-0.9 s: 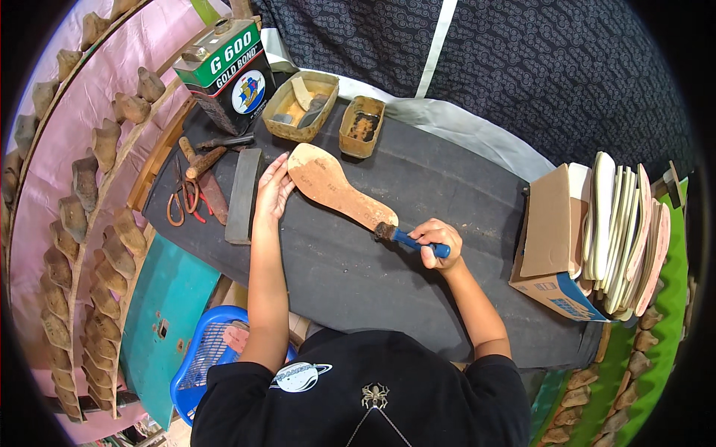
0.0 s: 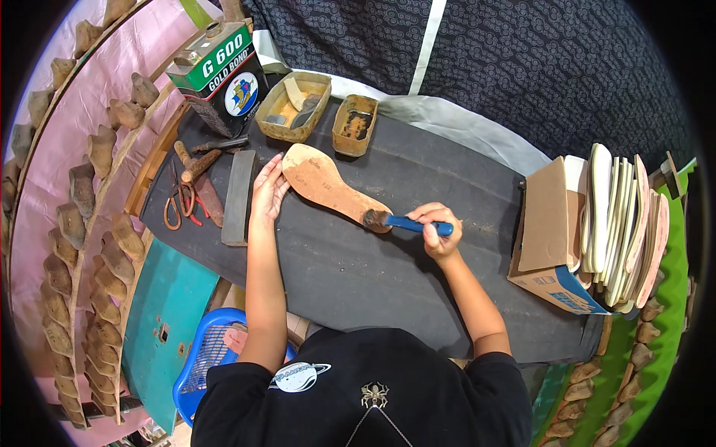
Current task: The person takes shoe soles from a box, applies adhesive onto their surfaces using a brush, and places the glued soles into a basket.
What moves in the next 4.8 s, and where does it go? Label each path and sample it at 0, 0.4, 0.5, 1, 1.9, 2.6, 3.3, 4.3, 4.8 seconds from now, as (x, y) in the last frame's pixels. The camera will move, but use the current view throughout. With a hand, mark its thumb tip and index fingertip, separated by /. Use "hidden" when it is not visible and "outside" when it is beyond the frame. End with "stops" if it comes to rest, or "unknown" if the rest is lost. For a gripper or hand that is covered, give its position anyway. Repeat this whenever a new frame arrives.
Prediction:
tan shoe sole: (332, 190) (335, 192) (335, 191) (333, 192) (335, 192) (335, 193) (335, 193) (287, 265) (244, 344)
blue-handled glue brush: (407, 225) (427, 228) (426, 226) (428, 220) (421, 214) (429, 217) (421, 179) (373, 127) (359, 142)
left hand: (279, 165)/(281, 155) (279, 165)/(282, 156) (279, 165)/(281, 156) (279, 166)/(281, 156) (280, 164)/(280, 155) (280, 166)/(280, 156) (279, 167)/(279, 158) (216, 241)/(216, 231) (187, 338)/(184, 331)
right hand: (423, 223)/(426, 223) (436, 218)/(438, 220) (440, 216)/(439, 218) (445, 208)/(443, 211) (436, 205)/(438, 210) (446, 203)/(447, 211) (438, 170)/(441, 171) (357, 132)/(382, 112) (234, 282)/(231, 274)

